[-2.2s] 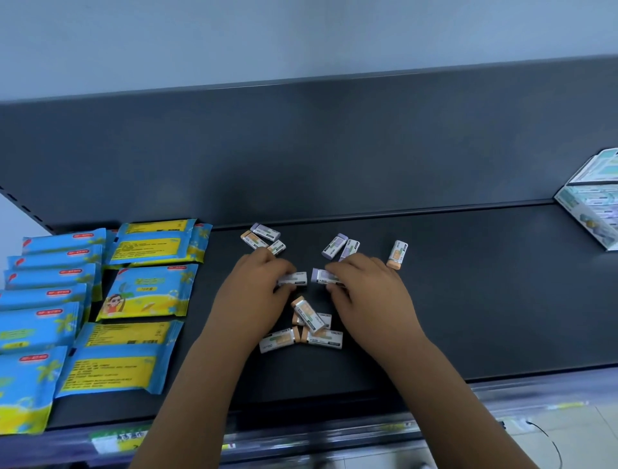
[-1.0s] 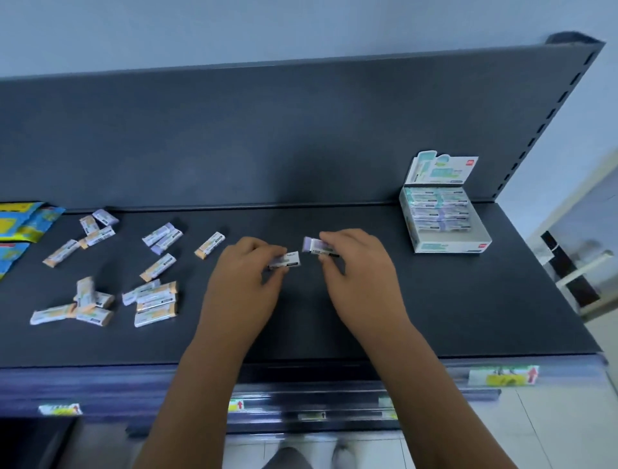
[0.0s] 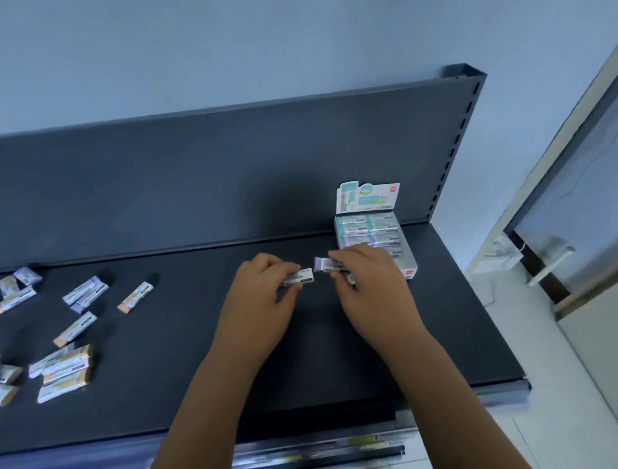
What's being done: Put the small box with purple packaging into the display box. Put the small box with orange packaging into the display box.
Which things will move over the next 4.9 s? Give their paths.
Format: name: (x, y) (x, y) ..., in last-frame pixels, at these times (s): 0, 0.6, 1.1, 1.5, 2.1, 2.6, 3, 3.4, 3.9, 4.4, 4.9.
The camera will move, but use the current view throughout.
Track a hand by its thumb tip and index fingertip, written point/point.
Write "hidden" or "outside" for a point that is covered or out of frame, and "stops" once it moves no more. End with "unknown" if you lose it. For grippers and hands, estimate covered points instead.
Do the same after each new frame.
small purple-and-white box: (299, 277) (370, 240) (369, 246) (369, 249) (371, 247) (370, 245) (372, 246) (374, 246) (371, 246) (361, 248) (361, 248)
small purple-and-white box: (329, 265) (398, 229) (390, 240) (390, 242) (391, 239) (387, 239) (387, 240) (389, 243) (384, 243) stops
left hand: (296, 286)/(299, 268) (367, 248)/(367, 236) (364, 251)/(365, 244) (354, 254)/(356, 251) (362, 254)/(356, 247) (361, 245)/(361, 243) (354, 252)/(358, 249) (352, 258)/(357, 253) (366, 248)/(359, 249) (340, 253)/(318, 224) (276, 284)/(261, 266)
right hand: (339, 274)/(334, 256) (406, 241)/(400, 228) (405, 255)/(396, 243) (404, 247)/(393, 232) (403, 245)/(392, 233) (400, 244)/(392, 238) (401, 246)/(391, 237) (401, 248)/(392, 241) (396, 243)/(389, 242) (342, 234)/(354, 208) (283, 277)/(304, 246)

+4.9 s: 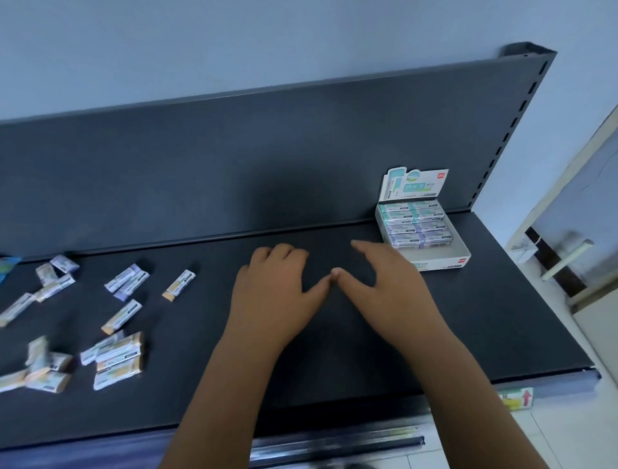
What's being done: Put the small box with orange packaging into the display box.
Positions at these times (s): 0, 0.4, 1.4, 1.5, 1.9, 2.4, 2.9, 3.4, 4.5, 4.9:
small purple-and-white box: (122, 278) (122, 278) (122, 278) (122, 278) (122, 278) (95, 315) (103, 305) (99, 299) (277, 274) (304, 260)
small purple-and-white box: (131, 284) (131, 284) (131, 284) (131, 284) (131, 284) (120, 294) (125, 296) (130, 291) (313, 264) (330, 254)
left hand: (332, 275)/(306, 257) (328, 278)/(303, 257) (93, 311)/(105, 300) (72, 309)/(87, 295) (59, 307)/(107, 286) (46, 323)/(89, 301) (74, 312)/(74, 306) (81, 305)/(78, 301) (273, 281)/(277, 271) (302, 266)/(306, 257)
right hand: (338, 268)/(354, 236) (339, 270)/(352, 237) (111, 314)/(119, 294) (93, 318)/(102, 301) (116, 314)/(105, 297) (114, 305)/(105, 292) (115, 299)/(119, 290) (123, 294)/(126, 291) (316, 267)/(314, 262) (340, 257)/(337, 256)

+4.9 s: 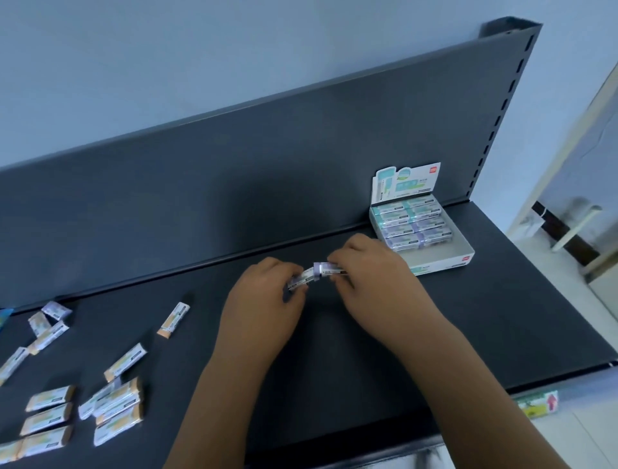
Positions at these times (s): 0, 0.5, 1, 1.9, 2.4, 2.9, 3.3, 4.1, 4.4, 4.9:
small purple-and-white box: (303, 278) (383, 239) (399, 227) (406, 227) stops
small purple-and-white box: (329, 269) (417, 221) (436, 212) (431, 222) (432, 220) (433, 220) (434, 222) (437, 227) stops
left hand: (301, 287)/(304, 277) (394, 241)/(395, 233) (406, 232)/(404, 218) (402, 232)/(407, 225) (397, 237)/(402, 226) (404, 235)/(402, 233) (416, 249)/(406, 222) (334, 315)/(307, 278) (331, 324)/(305, 284) (268, 340)/(254, 296)
right hand: (340, 273)/(336, 271) (431, 223)/(426, 218) (445, 211)/(434, 208) (446, 222)/(434, 212) (443, 221)/(433, 211) (433, 218)/(436, 219) (415, 229)/(422, 209) (336, 307)/(346, 269) (355, 291)/(362, 259) (277, 321)/(290, 289)

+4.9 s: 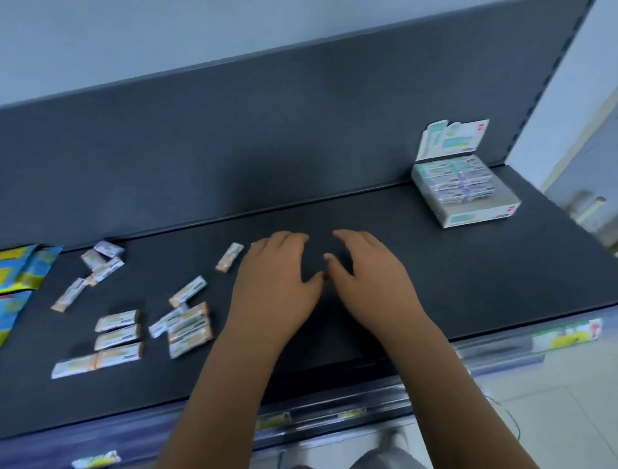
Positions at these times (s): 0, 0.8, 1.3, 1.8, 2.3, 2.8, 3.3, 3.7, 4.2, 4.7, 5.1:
small purple-and-white box: (108, 249) (108, 249) (108, 249) (109, 255) (118, 252) (127, 250) (111, 243) (157, 259) (298, 258) (363, 229) (434, 192)
small purple-and-white box: (168, 320) (168, 320) (168, 320) (154, 316) (157, 309) (171, 303) (190, 290) (227, 264) (342, 252) (407, 209) (482, 169)
left hand: (321, 271)/(305, 234) (108, 325)/(111, 300) (66, 310)/(77, 297) (83, 259)/(97, 250) (94, 255)/(114, 240) (104, 255)/(110, 253) (90, 255)/(96, 243) (136, 272)/(138, 251) (298, 267)/(300, 247) (367, 238)/(372, 222) (442, 195)/(440, 178)
right hand: (329, 255)/(337, 230) (144, 328)/(140, 318) (127, 313)/(148, 309) (117, 315)/(150, 316) (138, 320)/(138, 303) (163, 309)/(165, 303) (190, 300)/(182, 284) (231, 278)/(223, 256) (357, 260)/(348, 241) (420, 217)/(414, 200) (495, 178)/(486, 163)

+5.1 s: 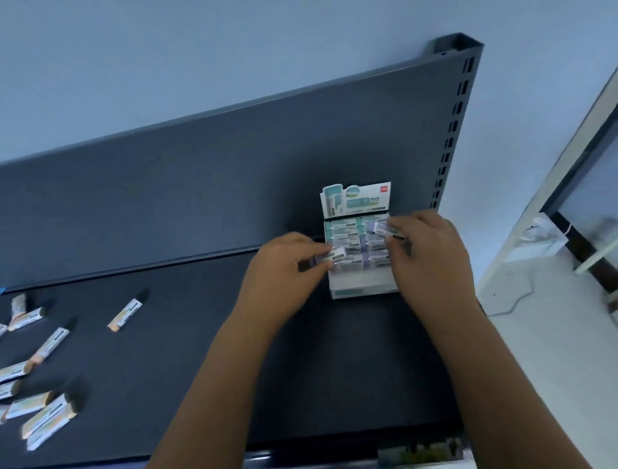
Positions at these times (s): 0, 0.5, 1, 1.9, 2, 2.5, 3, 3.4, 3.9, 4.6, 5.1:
small purple-and-white box: (331, 255) (360, 249) (359, 246) (357, 247) (356, 248) stops
small purple-and-white box: (390, 230) (395, 242) (389, 242) (384, 245) stops
small orange-and-white box: (14, 371) (14, 371) (14, 371) (14, 371) (14, 371) (14, 371) (14, 371) (14, 371) (14, 371) (14, 371) (29, 356)
left hand: (330, 262)/(332, 243) (354, 255)/(358, 241) (349, 255)/(351, 251) (345, 255)/(347, 256) (345, 255)/(347, 256) (356, 273)/(339, 244) (264, 331)/(246, 276) (243, 346)/(223, 292) (122, 365)/(127, 315) outside outside
right hand: (398, 243)/(391, 225) (402, 247)/(388, 231) (394, 247)/(385, 238) (386, 250)/(383, 244) (384, 249)/(381, 243) (363, 243)/(373, 205) (256, 325)/(289, 267) (240, 328)/(263, 279) (126, 346)/(144, 307) (8, 376)/(15, 359) (18, 360)/(24, 351)

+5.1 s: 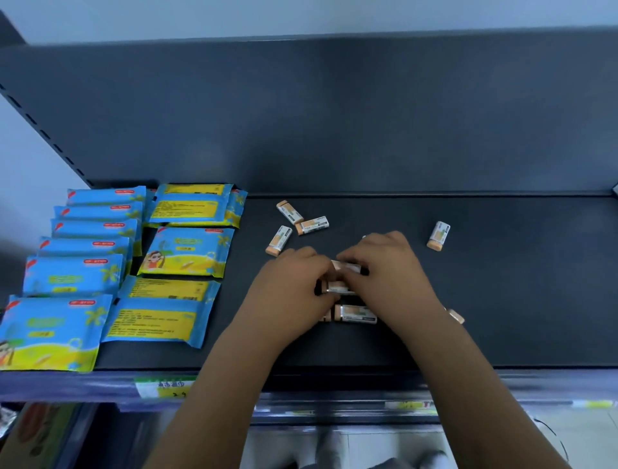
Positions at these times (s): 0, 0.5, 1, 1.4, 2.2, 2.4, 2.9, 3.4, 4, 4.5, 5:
small orange-and-white box: (346, 267) (346, 261) (372, 253) (442, 254) outside outside outside outside outside outside outside
small orange-and-white box: (335, 287) (323, 279) (333, 261) (388, 259) (541, 269) (565, 271) outside outside outside outside outside
left hand: (336, 293)/(332, 279) (326, 283)/(323, 268) (332, 269)/(334, 250) (391, 268)/(396, 248) (556, 283)/(560, 266) (585, 282)/(586, 267) outside outside outside outside outside
right hand: (338, 270)/(338, 261) (346, 264)/(343, 258) (375, 262)/(370, 243) (446, 265)/(443, 245) outside outside outside outside outside outside outside

